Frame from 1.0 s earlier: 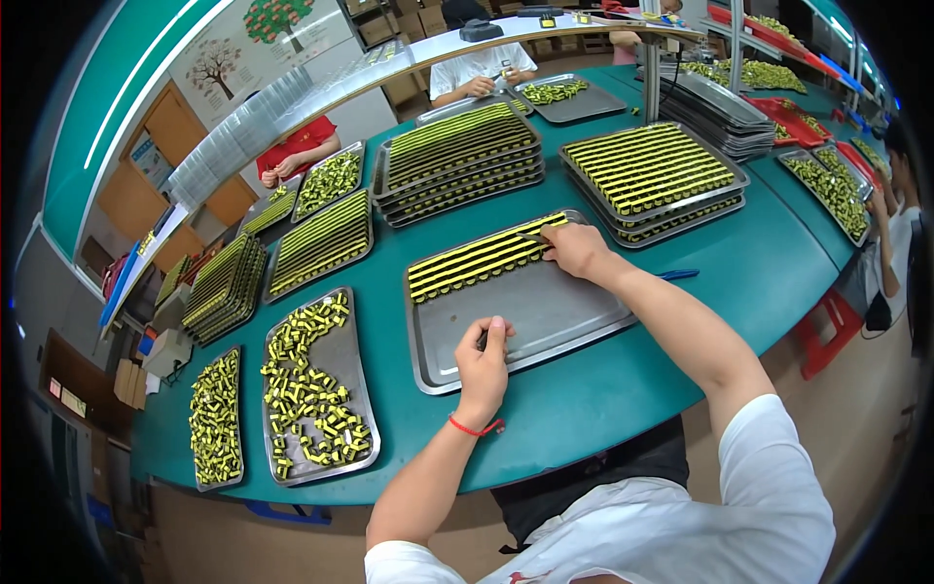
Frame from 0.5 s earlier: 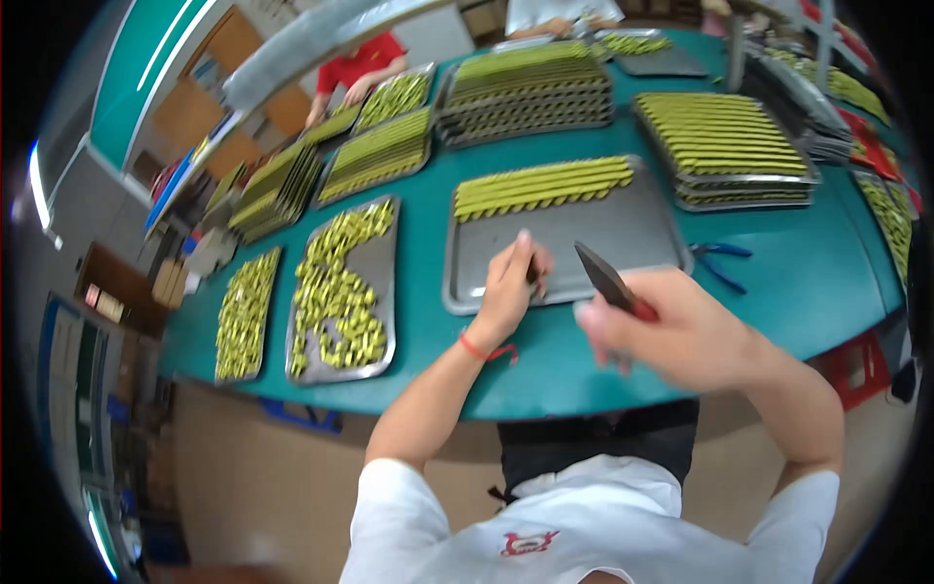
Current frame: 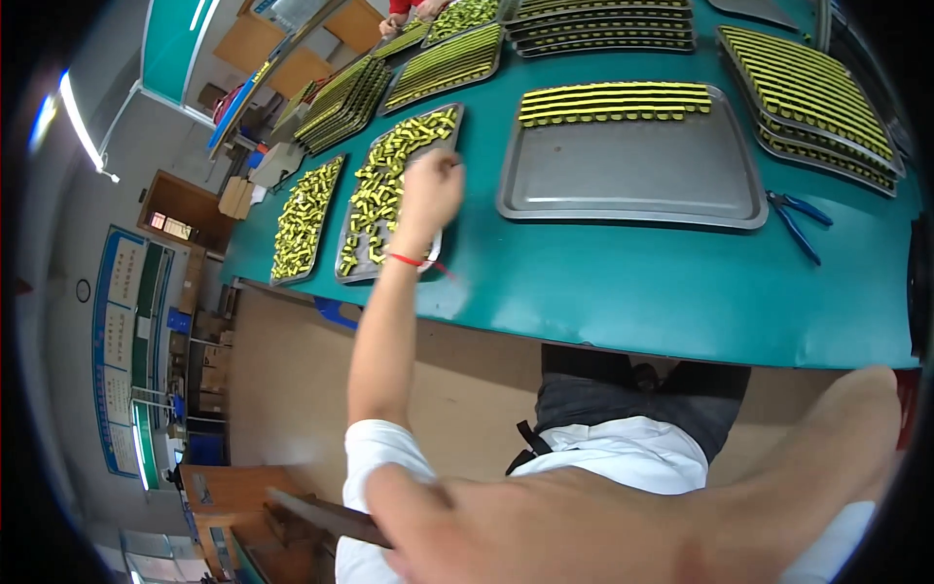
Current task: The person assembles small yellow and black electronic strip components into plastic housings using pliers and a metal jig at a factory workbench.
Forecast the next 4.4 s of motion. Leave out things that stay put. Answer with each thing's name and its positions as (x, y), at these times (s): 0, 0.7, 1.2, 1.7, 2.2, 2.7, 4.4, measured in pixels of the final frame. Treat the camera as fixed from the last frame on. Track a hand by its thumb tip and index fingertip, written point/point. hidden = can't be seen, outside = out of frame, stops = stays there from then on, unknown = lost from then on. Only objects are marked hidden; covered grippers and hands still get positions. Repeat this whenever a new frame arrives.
red-handled needle-nose pliers: (350, 524) (634, 236) (657, 191) (659, 210) (647, 226) (652, 211) (647, 230)
dark metal jig plate: hidden hidden (585, 154) (593, 179) (603, 193) (616, 194) (597, 197)
small yellow and black component: hidden hidden (608, 141) (621, 171) (620, 168) (629, 170) (625, 180)
left hand: (460, 164)/(459, 159) (438, 138)/(439, 141) (623, 150)/(620, 136) (627, 173)/(627, 156) (604, 164)/(646, 152) (614, 173)/(645, 163) (623, 192)/(628, 162)
right hand: outside/(444, 544) (633, 268)/(616, 250) (673, 243)/(638, 203) (673, 257)/(638, 232) (668, 265)/(628, 247) (674, 266)/(643, 236) (663, 276)/(639, 255)

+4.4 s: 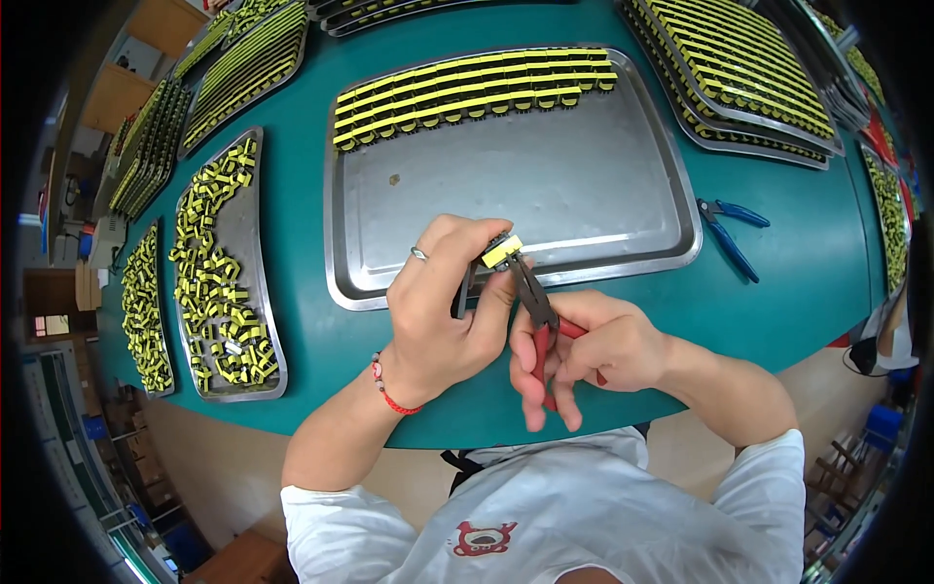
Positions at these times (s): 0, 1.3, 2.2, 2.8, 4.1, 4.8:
red-handled needle-nose pliers: (543, 317) (540, 325) (583, 289) (573, 285) (605, 257) (589, 265)
dark metal jig plate: (464, 289) (448, 294) (483, 297) (485, 285) (488, 282) (469, 257)
small yellow and black component: (502, 251) (496, 260) (522, 271) (515, 287) (496, 274) (477, 265)
left hand: (500, 262)/(505, 228) (506, 269)/(498, 235) (536, 277)/(529, 262) (410, 239)/(547, 221) (502, 235)/(516, 206) (511, 257)/(489, 191)
right hand: (574, 379)/(539, 362) (577, 382)/(533, 374) (532, 292)/(549, 252) (517, 316)/(522, 268) (549, 271)/(537, 234) (543, 282)/(534, 249)

